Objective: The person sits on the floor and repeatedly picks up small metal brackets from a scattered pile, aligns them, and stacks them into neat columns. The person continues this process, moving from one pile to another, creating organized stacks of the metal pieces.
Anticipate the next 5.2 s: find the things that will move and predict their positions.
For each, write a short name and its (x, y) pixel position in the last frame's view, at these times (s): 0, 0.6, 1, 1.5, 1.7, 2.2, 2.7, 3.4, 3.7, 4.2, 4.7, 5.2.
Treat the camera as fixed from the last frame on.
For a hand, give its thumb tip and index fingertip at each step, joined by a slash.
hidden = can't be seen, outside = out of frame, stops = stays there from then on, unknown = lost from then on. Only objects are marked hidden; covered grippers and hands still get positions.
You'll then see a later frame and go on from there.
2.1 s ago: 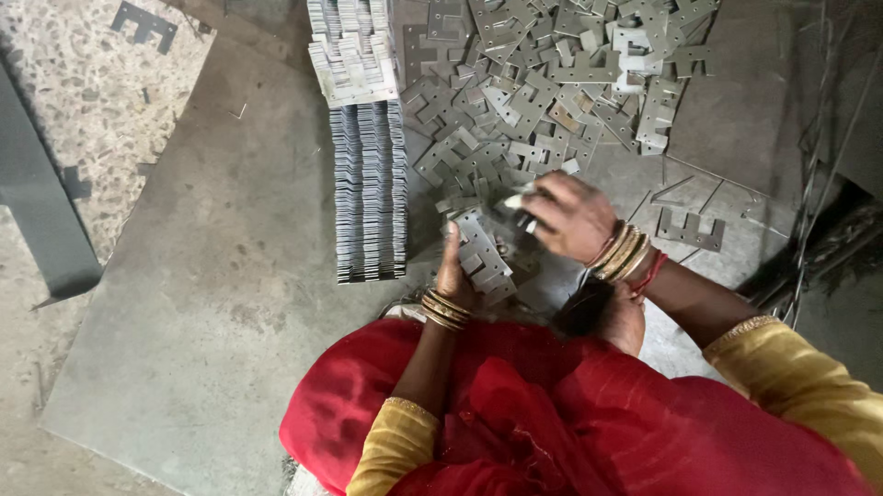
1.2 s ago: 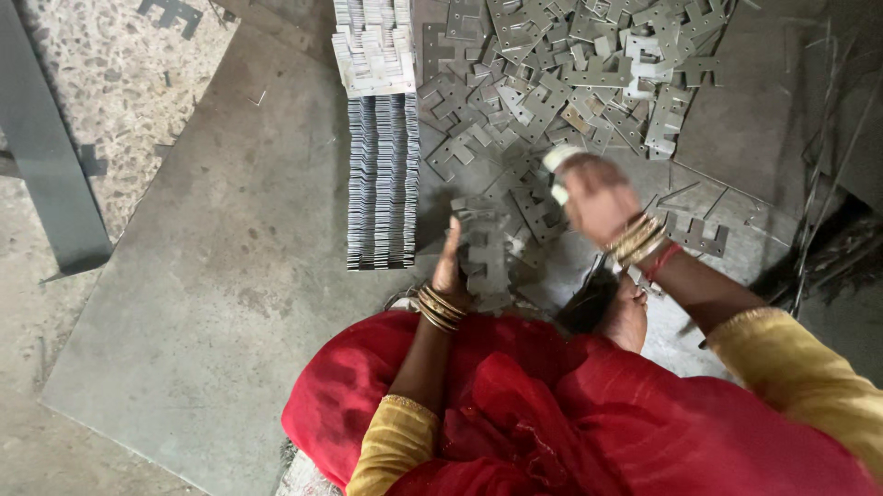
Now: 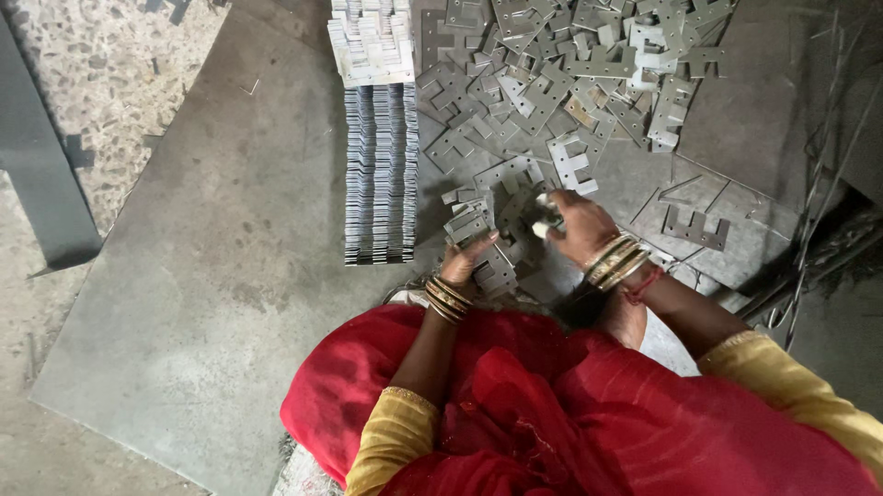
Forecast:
shiny E-shaped metal plate: (571, 164) (571, 164) (571, 164) (571, 164) (571, 164) (571, 164) (571, 164) (571, 164) (571, 164) (592, 157) hidden hidden
left hand: (492, 235)/(480, 220) (456, 215)/(483, 213) (459, 220)/(480, 221) (453, 224)/(480, 225) (450, 225)/(475, 224) (459, 233)/(466, 226) (450, 226)/(476, 228) (468, 231)/(482, 227) (454, 225)/(483, 227) (469, 229)/(484, 228) (480, 233)/(485, 225) (470, 234)/(476, 220)
right hand: (540, 232)/(543, 199) (545, 226)/(549, 190) (564, 211)/(575, 181) (530, 182)/(500, 160) (534, 186)/(508, 163) (523, 183)/(507, 160) (550, 212)/(528, 196) (534, 248)/(530, 220) (550, 225)/(546, 198) (606, 204)/(602, 177) (587, 164)/(622, 147) (537, 214)/(529, 178)

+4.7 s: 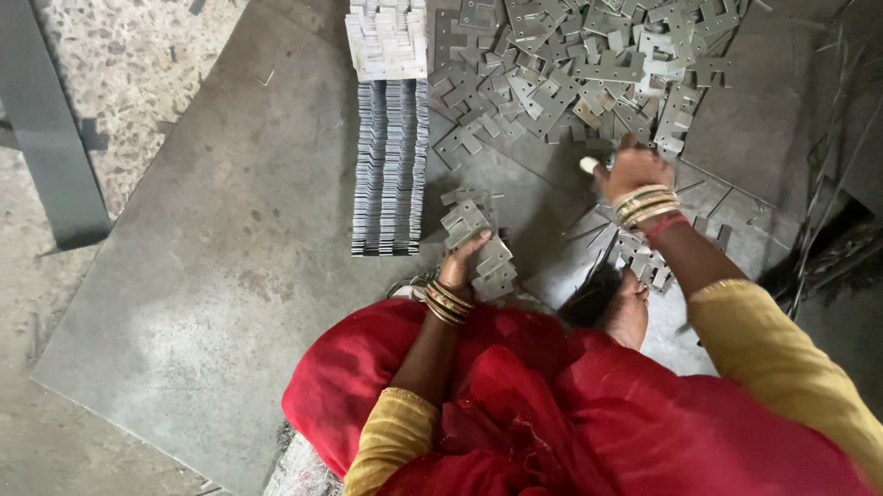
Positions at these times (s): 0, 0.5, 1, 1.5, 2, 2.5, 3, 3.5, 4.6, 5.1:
grey E-shaped metal plate: (459, 143) (459, 143) (459, 143) (459, 143) (484, 157) hidden hidden hidden hidden hidden
left hand: (486, 236)/(491, 227) (476, 236)/(482, 222) (464, 253)/(497, 249) (446, 225)/(481, 222) (466, 229)/(483, 229) (477, 233)/(492, 229) (460, 220)/(499, 227) (480, 235)/(498, 232) (476, 225)/(484, 212) (476, 232)/(488, 225)
right hand: (594, 170)/(628, 153) (544, 218)/(536, 182) (465, 101)/(470, 73) (513, 193)/(504, 177) (501, 170)/(494, 141) (566, 138)/(599, 105) (540, 182)/(546, 149) (577, 182)/(553, 155) (581, 163)/(586, 155) (575, 184)/(562, 159)

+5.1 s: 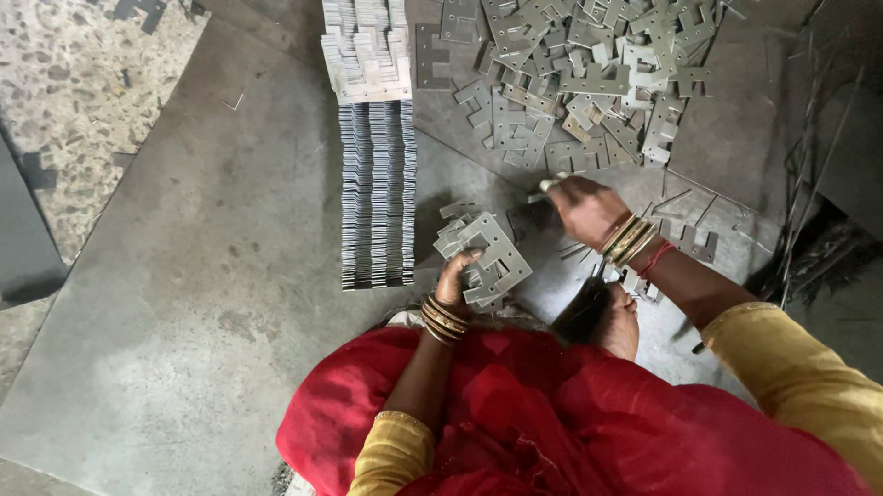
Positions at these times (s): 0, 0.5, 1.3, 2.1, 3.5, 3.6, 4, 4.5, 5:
bunch of E-shaped metal plates: (484, 260) (485, 261) (475, 262) (480, 263) (494, 243) (502, 209) (534, 231) (505, 239) (502, 231)
left hand: (472, 255)/(482, 247) (468, 249)/(481, 239) (474, 253)/(479, 240) (474, 253)/(482, 239) (505, 234)/(497, 209) (517, 233)/(510, 197) (511, 263)/(510, 212) (465, 205)/(468, 199) (465, 183)/(482, 169)
right hand: (566, 205)/(553, 181) (521, 245)/(511, 227) (563, 236)/(555, 205) (595, 191)/(584, 151) (538, 245)/(545, 192) (534, 243)/(562, 177) (527, 266)/(554, 197) (521, 258)/(521, 196) (510, 268)/(530, 195)

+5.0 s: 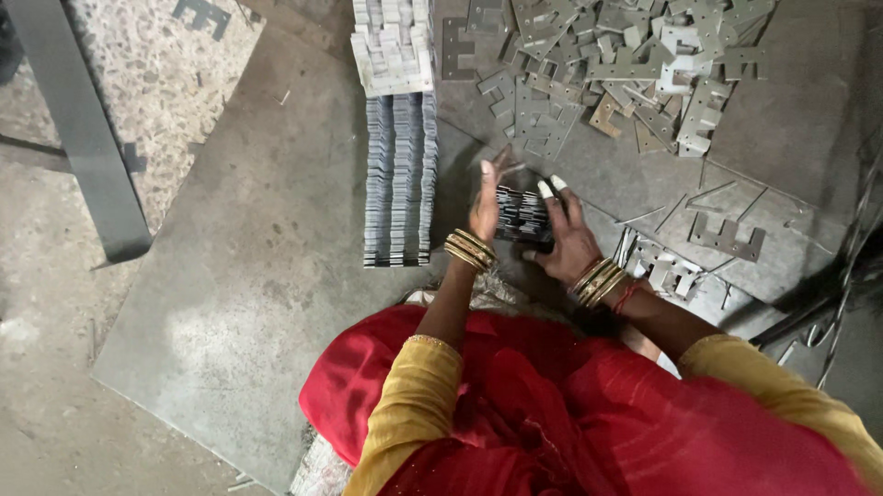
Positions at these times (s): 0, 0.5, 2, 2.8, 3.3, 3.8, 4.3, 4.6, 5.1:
bunch of E-shaped metal plates: (521, 214) (536, 214) (527, 236) (521, 237) (520, 243) (518, 239) (506, 239) (493, 200) (365, 93)
left hand: (482, 165)/(506, 150) (495, 174)/(522, 157) (518, 225)/(504, 192) (515, 261)/(493, 255) (516, 276)/(500, 268) (492, 221)/(488, 192) (490, 237)/(484, 218) (405, 201)/(395, 186) (395, 142)/(327, 67)
right hand: (529, 252)/(549, 177) (540, 244)/(573, 172) (534, 268)/(546, 200) (529, 267)/(538, 197) (541, 263)/(538, 197) (530, 266)/(535, 207) (535, 261)/(541, 211) (499, 209)/(508, 185) (404, 125)/(391, 53)

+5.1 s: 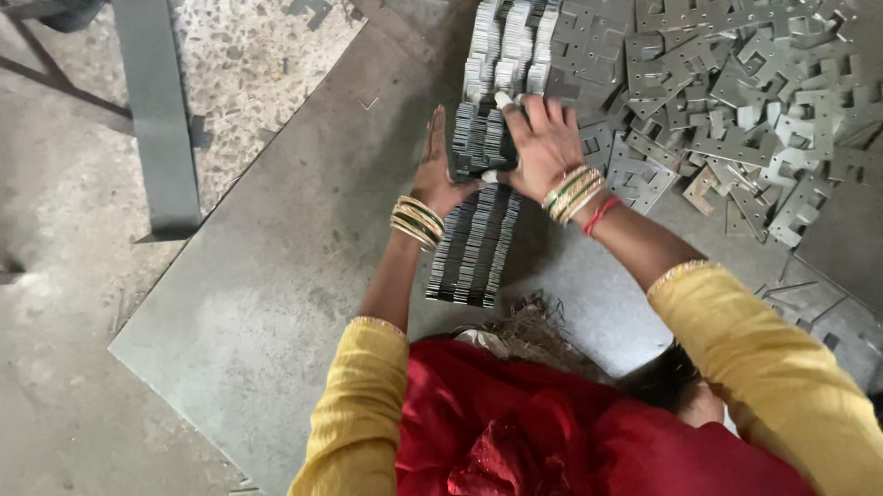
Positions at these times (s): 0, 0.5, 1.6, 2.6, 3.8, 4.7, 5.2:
bunch of E-shaped metal plates: (481, 141) (514, 122) hidden (610, 108) stops
small bunch of E-shaped metal plates: hidden hidden hidden hidden (564, 200) (701, 167) (727, 195)
left hand: (487, 187)/(441, 107) (486, 165)/(445, 75) (699, 168)/(678, 67) (542, 322)/(540, 306) (557, 193)/(536, 168) (704, 126)/(702, 117) (738, 152)/(741, 149)
right hand: (504, 174)/(514, 107) (521, 179)/(557, 114) (707, 138)/(748, 92) (624, 205)/(616, 185) (522, 307)/(528, 268) (799, 262)/(842, 214) (780, 279)/(757, 253)

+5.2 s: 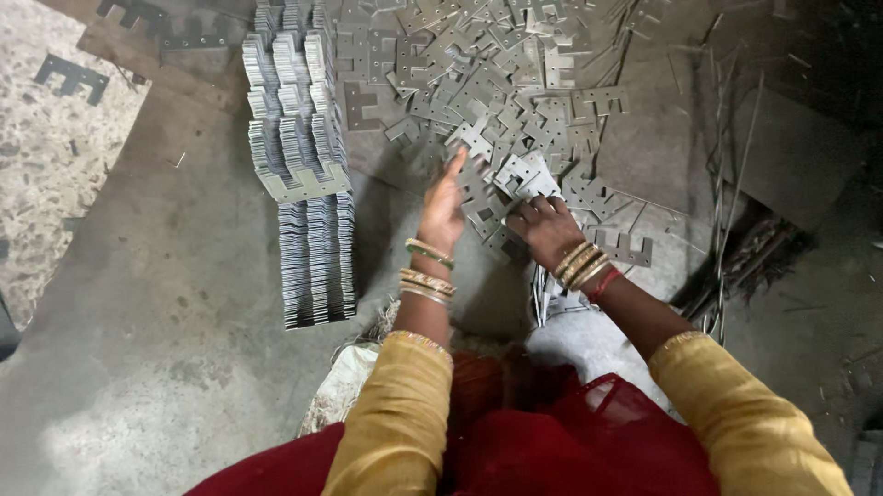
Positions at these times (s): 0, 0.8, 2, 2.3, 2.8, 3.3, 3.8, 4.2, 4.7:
small bunch of E-shaped metal plates: (472, 186) (468, 200) (464, 206) (445, 195) (465, 201) (465, 201) (471, 200) (470, 207) (483, 207)
left hand: (461, 154)/(469, 153) (454, 169)/(475, 172) (451, 164)/(480, 188) (437, 166)/(450, 167) (458, 166)/(475, 176) (472, 183)/(470, 177) (451, 165)/(478, 174) (464, 173)/(476, 184) (466, 172)/(499, 189)
right hand: (531, 235)/(513, 221) (543, 191)/(558, 191) (527, 200)/(515, 174) (514, 206)/(504, 183) (546, 193)/(565, 165) (553, 185)/(562, 158) (518, 201)/(538, 191) (536, 188)/(529, 174) (595, 199)/(592, 178)

